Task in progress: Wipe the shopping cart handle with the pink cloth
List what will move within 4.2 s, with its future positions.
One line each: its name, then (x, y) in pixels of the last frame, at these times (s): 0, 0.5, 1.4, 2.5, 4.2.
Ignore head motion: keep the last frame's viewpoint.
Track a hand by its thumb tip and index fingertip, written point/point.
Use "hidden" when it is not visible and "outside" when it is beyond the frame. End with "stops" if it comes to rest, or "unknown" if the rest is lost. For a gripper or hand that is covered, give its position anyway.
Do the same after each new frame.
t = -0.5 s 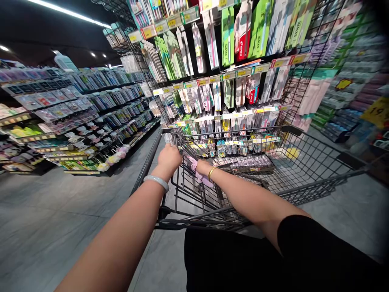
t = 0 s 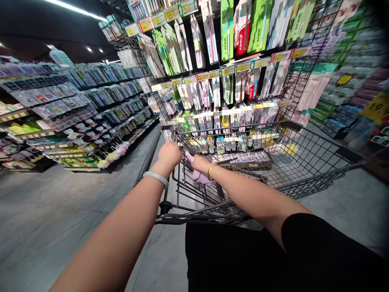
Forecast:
pink cloth: (197, 170) (193, 162) (189, 163) (197, 167) (217, 193)
black wire shopping cart: (237, 170) (237, 171) (236, 169) (236, 169) (220, 163)
left hand: (179, 150)/(177, 148) (178, 150)/(177, 148) (178, 149)/(176, 149) (177, 150)/(176, 149) (195, 145)/(196, 134)
right hand: (188, 162)/(190, 157) (191, 150)/(189, 146) (183, 148)/(181, 145) (191, 159)/(190, 153) (220, 196)/(220, 191)

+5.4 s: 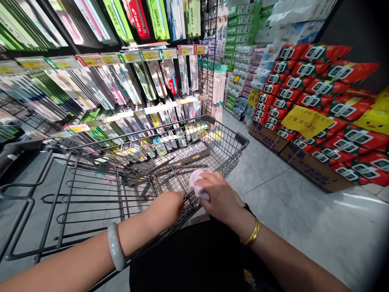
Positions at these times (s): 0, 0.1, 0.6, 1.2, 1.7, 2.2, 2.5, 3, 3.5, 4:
pink cloth: (199, 182) (199, 179) (212, 168) (206, 169) (212, 166) (218, 167) (223, 162) (230, 164) (217, 172) (205, 175)
left hand: (183, 205)/(183, 205) (181, 205)/(182, 204) (175, 207)/(175, 206) (173, 209)/(173, 207) stops
right hand: (207, 190)/(199, 182) (209, 187)/(201, 179) (216, 172)/(210, 167) (205, 177)/(201, 175) (213, 178)/(208, 172) (223, 174)/(218, 168) (218, 178)/(217, 171) (228, 166)/(233, 157) (217, 174)/(218, 169) (205, 169)/(201, 167)

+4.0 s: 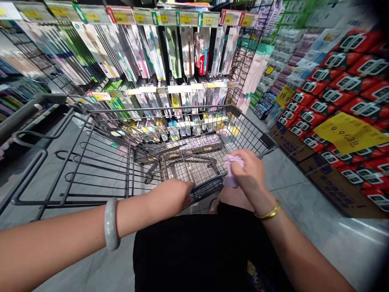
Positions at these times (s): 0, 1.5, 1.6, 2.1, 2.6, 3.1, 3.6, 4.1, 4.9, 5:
pink cloth: (232, 170) (170, 219) (177, 217) (126, 253) (106, 241) (107, 242) (126, 231) (141, 226) (183, 195) (174, 205)
black wire shopping cart: (163, 160) (156, 180) (158, 181) (161, 181) (169, 186) (168, 185) (173, 180) (172, 184) stops
left hand: (189, 198)/(188, 194) (153, 188)/(150, 198) (140, 192)/(134, 202) (102, 200)/(113, 207) (53, 203)/(91, 185) (71, 210)/(104, 200) (85, 203)/(107, 200) (88, 205)/(104, 209) (170, 181)/(164, 191) (166, 183)/(161, 192)
right hand: (233, 163)/(228, 160) (171, 204)/(169, 194) (177, 206)/(172, 197) (116, 239)/(119, 222) (85, 230)/(98, 218) (108, 251)/(108, 231) (134, 234)/(139, 210) (150, 223)/(153, 208) (202, 195)/(198, 187) (191, 201)/(182, 192)

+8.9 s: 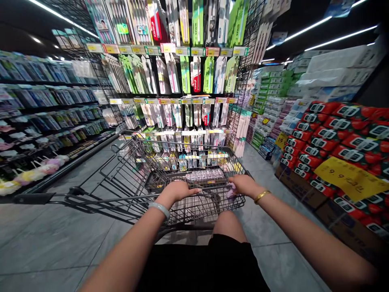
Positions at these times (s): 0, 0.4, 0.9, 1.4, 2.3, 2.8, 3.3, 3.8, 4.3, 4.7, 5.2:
pink cloth: (232, 191) (205, 189) (221, 192) (218, 193) (188, 192) (182, 190) (175, 192) (179, 190) (168, 189) (183, 193) (186, 184)
black wire shopping cart: (170, 182) (171, 182) (169, 184) (165, 183) (147, 186) (130, 191) (126, 193) (125, 194) (125, 195) (125, 195) (121, 196)
left hand: (201, 190)/(187, 196) (200, 191)/(186, 196) (200, 191)/(186, 195) (197, 190)/(184, 195) (170, 192)/(153, 206) (153, 196)/(133, 214) (151, 198)/(131, 218) stops
right hand: (236, 194)/(231, 184) (206, 196)/(202, 185) (224, 194)/(221, 184) (220, 193)/(217, 184) (189, 194)/(186, 187) (180, 190)/(178, 185) (166, 188)/(175, 190) (170, 190)/(180, 189) (161, 195)/(169, 193) (177, 194)/(183, 191) (182, 181)/(188, 183)

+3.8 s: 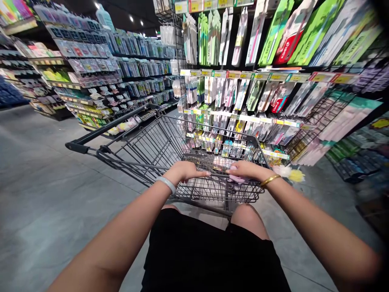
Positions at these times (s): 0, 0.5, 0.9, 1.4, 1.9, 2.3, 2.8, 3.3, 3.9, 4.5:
pink cloth: (236, 175) (225, 170) (238, 180) (253, 174) (248, 178) (218, 178) (226, 180) (229, 177) (234, 174) (232, 180)
black wire shopping cart: (188, 160) (189, 161) (188, 161) (186, 161) (189, 161) (191, 161) (190, 161) (187, 166) (190, 168) (193, 166)
left hand: (210, 174)/(191, 182) (210, 175)/(190, 183) (211, 174)/(192, 182) (211, 174)/(190, 183) (212, 174)/(191, 183) (211, 175)/(191, 183) (212, 175)/(192, 183) (214, 176)/(202, 170) (237, 179)/(238, 166) (233, 185)/(226, 174)
right hand: (226, 171)/(235, 174) (218, 173)/(224, 174) (233, 178)/(239, 178) (251, 169)/(255, 173) (243, 184)/(247, 170) (219, 185)/(219, 173) (239, 187)/(233, 178) (236, 179)/(235, 168) (247, 160)/(241, 163) (245, 168)/(244, 176)

